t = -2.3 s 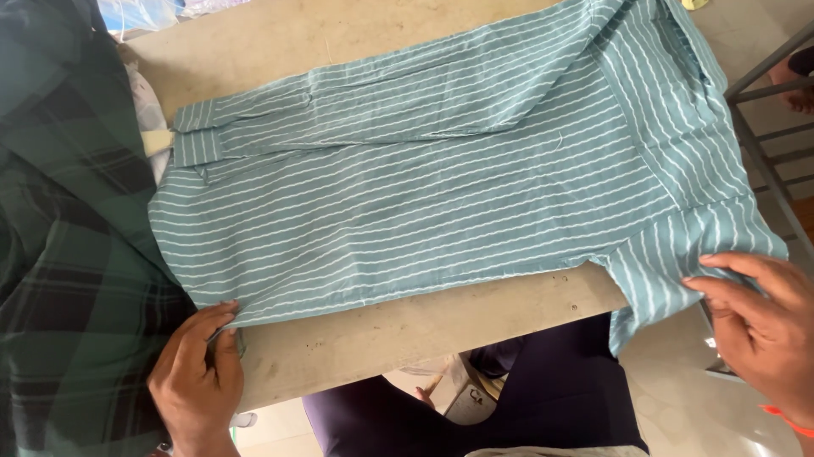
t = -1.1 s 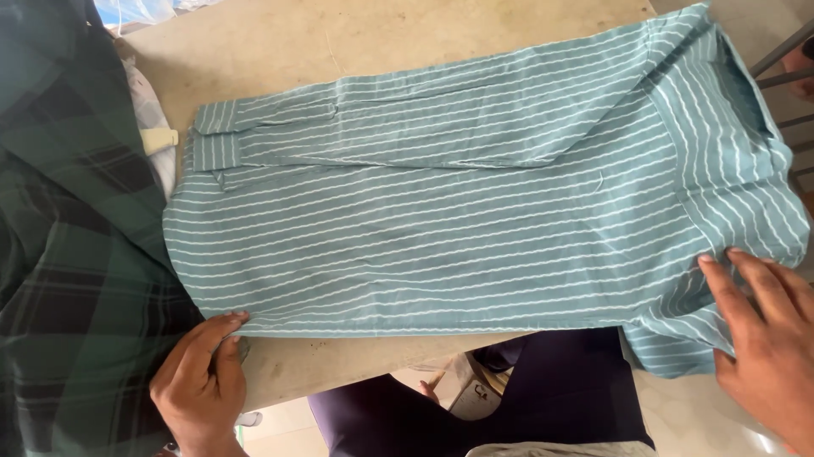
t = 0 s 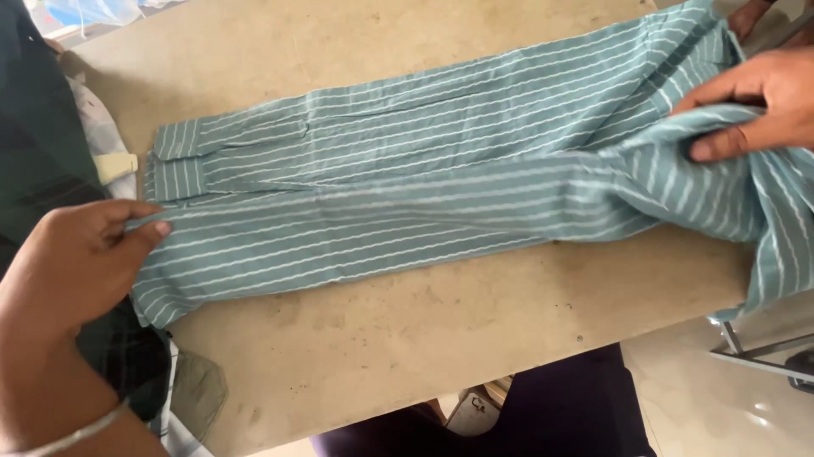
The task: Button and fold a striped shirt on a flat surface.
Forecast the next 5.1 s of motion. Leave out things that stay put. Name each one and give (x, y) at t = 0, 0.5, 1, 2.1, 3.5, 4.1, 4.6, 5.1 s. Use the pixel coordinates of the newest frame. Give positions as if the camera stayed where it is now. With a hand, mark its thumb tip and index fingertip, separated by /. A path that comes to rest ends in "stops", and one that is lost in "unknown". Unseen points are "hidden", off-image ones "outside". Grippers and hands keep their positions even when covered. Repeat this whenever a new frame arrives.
teal shirt with white stripes: (464, 165) (452, 156) (448, 164) (445, 155) (445, 155) (444, 147) (455, 144) (438, 141)
left hand: (161, 228)/(161, 218) (205, 214)/(189, 195) (289, 216)/(268, 171) (248, 187)/(207, 145) (291, 190)/(257, 144) (288, 189)/(253, 143) (291, 200)/(257, 149) (450, 400)/(431, 312)
right hand: (701, 160)/(673, 131) (659, 123)/(658, 66) (688, 109)/(667, 103) (555, 174)/(546, 110) (561, 174)/(555, 102) (730, 306)/(741, 303) (744, 304)/(733, 303) (675, 449)/(676, 331)

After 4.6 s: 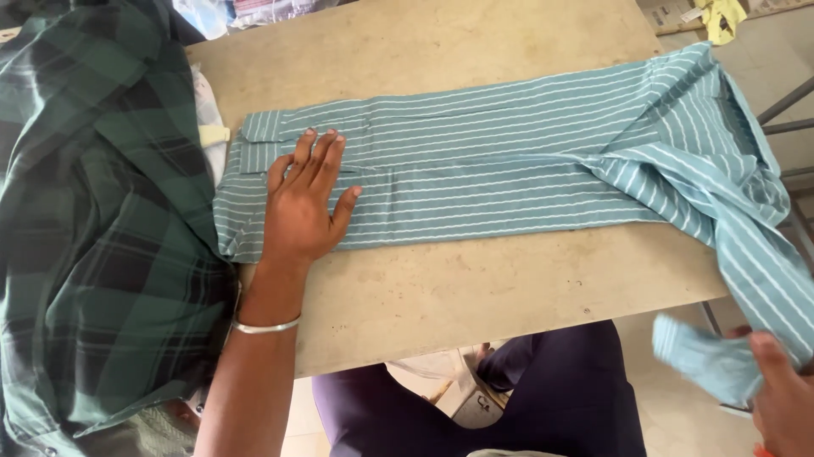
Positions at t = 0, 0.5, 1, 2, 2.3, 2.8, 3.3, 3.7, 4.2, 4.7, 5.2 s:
left hand: (358, 183)/(340, 138) (476, 355)/(469, 279) (439, 400)/(429, 338) (504, 377)/(450, 345) (478, 351)/(425, 328) (479, 384)/(425, 351) (423, 363)/(412, 359) (358, 402)/(358, 390) (288, 165)/(283, 160) (293, 174)/(270, 175) (308, 188)/(290, 148)
right hand: (753, 340)/(742, 341) (672, 447)/(682, 347) outside/(557, 379) (502, 318)/(488, 295) (502, 313)/(492, 299) (532, 307)/(524, 279) (513, 311)/(512, 286) (541, 292)/(542, 254) (561, 193)/(589, 126) (550, 191)/(576, 134) (550, 180)/(584, 122)

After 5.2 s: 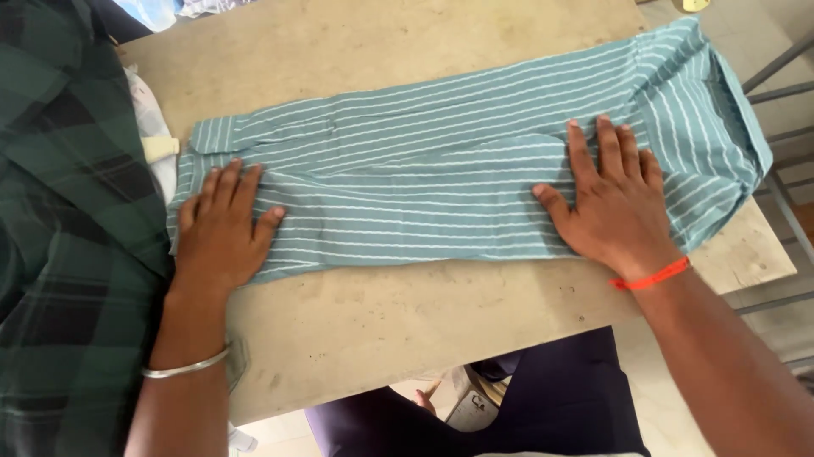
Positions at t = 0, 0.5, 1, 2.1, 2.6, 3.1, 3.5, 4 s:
teal shirt with white stripes: (471, 165) (467, 153) (456, 163) (449, 169) (466, 175) (473, 211) (480, 206) (488, 208)
left hand: (279, 207)/(256, 163) (279, 258)/(240, 215) (333, 357)/(281, 300) (306, 284)/(265, 241) (293, 245)/(235, 202) (363, 371)/(282, 340) (426, 433)/(356, 387) unknown
right hand: (539, 187)/(573, 122) (546, 148)/(561, 84) (555, 122)/(548, 60) (503, 131)/(534, 70) (503, 134)/(528, 74) (495, 156)/(493, 92) (493, 167)/(472, 90) (474, 210)/(480, 146)

